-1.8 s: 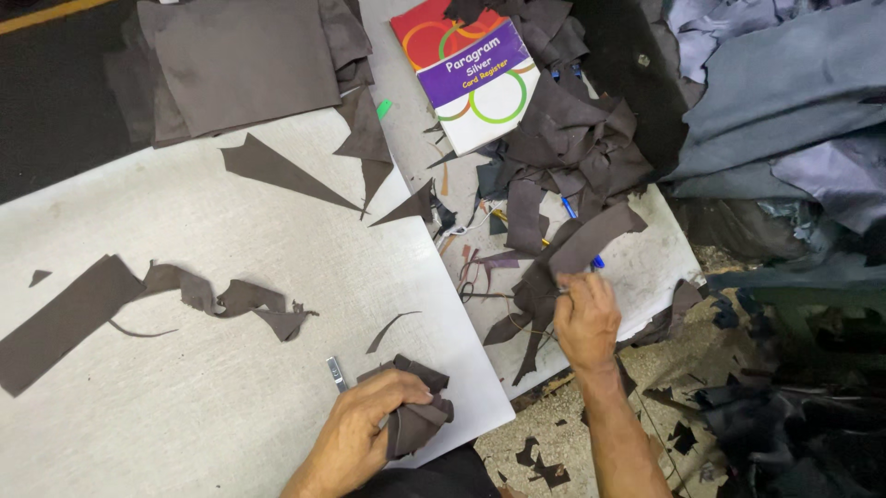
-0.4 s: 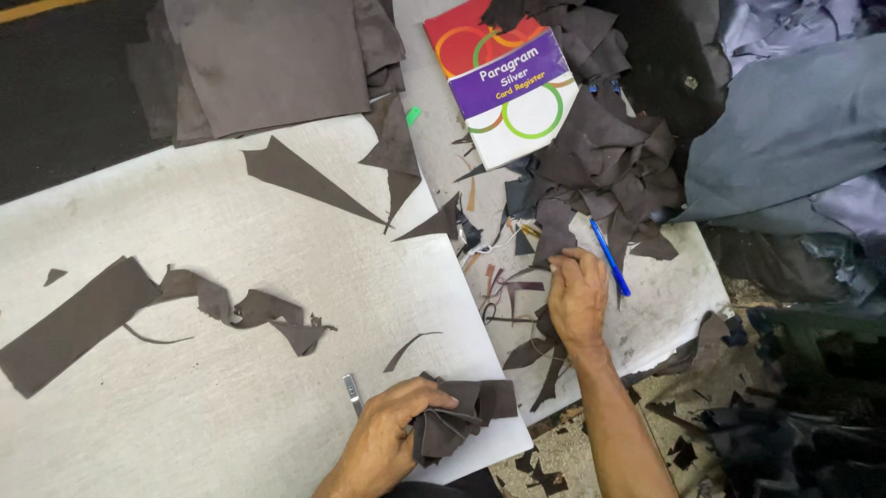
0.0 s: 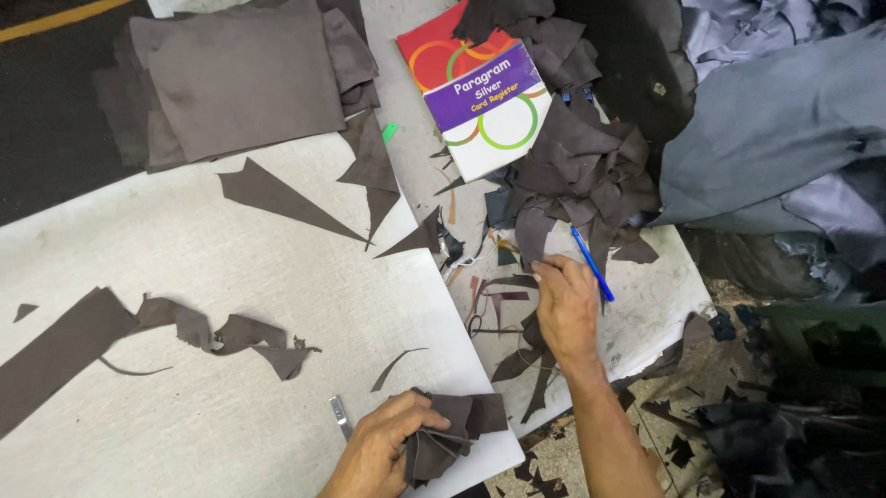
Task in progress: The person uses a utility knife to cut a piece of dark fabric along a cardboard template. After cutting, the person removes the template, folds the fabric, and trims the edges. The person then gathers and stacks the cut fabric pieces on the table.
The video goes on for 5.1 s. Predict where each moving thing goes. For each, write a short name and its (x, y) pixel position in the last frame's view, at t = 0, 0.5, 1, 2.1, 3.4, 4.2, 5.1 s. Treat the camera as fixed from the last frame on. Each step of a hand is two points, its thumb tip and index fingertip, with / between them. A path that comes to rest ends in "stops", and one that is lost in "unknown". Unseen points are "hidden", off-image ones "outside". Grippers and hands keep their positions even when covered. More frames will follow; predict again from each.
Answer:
stack of dark fabric strips: (446, 434) (430, 435) (431, 430) (337, 452) outside stops
heap of dark fabric scraps: (584, 173) (584, 173) (583, 166) (452, 251) (350, 313) (346, 327) (346, 327)
dark fabric piece with long tail: hidden hidden hidden hidden (391, 309) (260, 417) (260, 417)
small dark fabric offcut: (534, 241) (442, 402) (450, 409) (338, 444) hidden hidden hidden
left hand: (417, 443)/(443, 424) (437, 459)/(434, 433) (398, 454)/(419, 435) outside/(297, 468) outside outside outside/(276, 490)
right hand: (537, 274)/(532, 264) (451, 361)/(443, 352) (580, 202)/(600, 160) (455, 290)/(465, 273) (372, 375)/(364, 370) (515, 278)/(540, 263) (300, 442)/(279, 419)

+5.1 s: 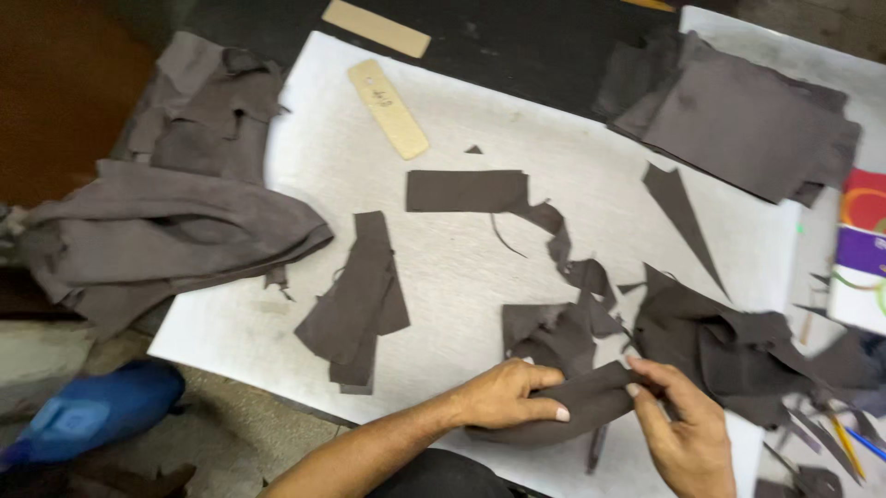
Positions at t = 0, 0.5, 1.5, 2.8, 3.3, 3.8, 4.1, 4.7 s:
stack of dark fabric strips: (356, 304) (356, 304) (356, 304) (339, 310) (353, 317) (321, 330) (325, 316) (296, 332)
dark rectangular fabric strip: (581, 404) (418, 358) (398, 337) hidden hidden hidden hidden hidden
left hand: (571, 422)/(563, 402) (378, 390)/(383, 381) (399, 285)/(377, 260) (362, 361)/(378, 345) (354, 361)/(351, 329) (360, 388)/(365, 352) (315, 437)/(332, 425) (304, 442)/(325, 428)
right hand: (636, 392)/(637, 364) (476, 315)/(476, 301) (416, 272)/(421, 251) (406, 349)/(404, 353) (421, 284)/(429, 278) (399, 390)/(402, 374) (416, 277)/(431, 264) (413, 343)/(409, 333)

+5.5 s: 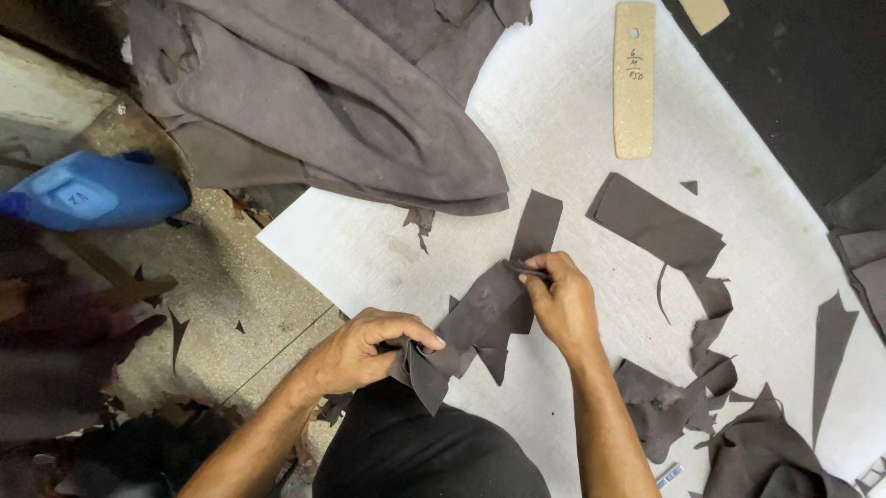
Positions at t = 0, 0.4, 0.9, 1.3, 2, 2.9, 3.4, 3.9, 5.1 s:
stack of dark fabric strips: (487, 307) (519, 263) (561, 218) (619, 282) stops
dark fabric piece with long tail: (658, 405) (658, 405) (658, 405) (714, 408) outside (592, 423) (652, 492) (605, 412) (609, 442)
silver utility knife: (667, 477) (667, 477) (667, 477) (669, 460) outside stops
left hand: (410, 356)/(440, 348) (492, 293)/(507, 256) (550, 275)/(553, 205) (653, 396)/(674, 347) outside (570, 372)/(571, 362) (596, 408)/(595, 404) (555, 371)/(557, 355) (553, 478)/(594, 417)
right hand: (526, 275)/(532, 265) (570, 206)/(583, 184) (561, 396)/(561, 387) (651, 472)/(677, 467) outside (648, 496)/(670, 484) outside (598, 436)/(599, 439) (619, 457)/(621, 474)

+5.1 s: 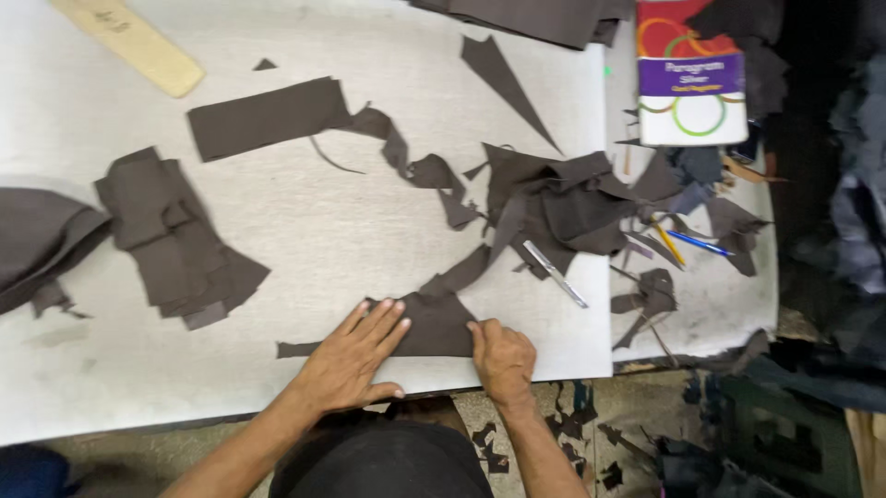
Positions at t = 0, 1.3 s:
silver utility knife: (555, 273) (495, 311)
left hand: (408, 390)/(405, 314) (341, 358)/(340, 313)
right hand: (471, 320)/(482, 331) (518, 331)/(516, 307)

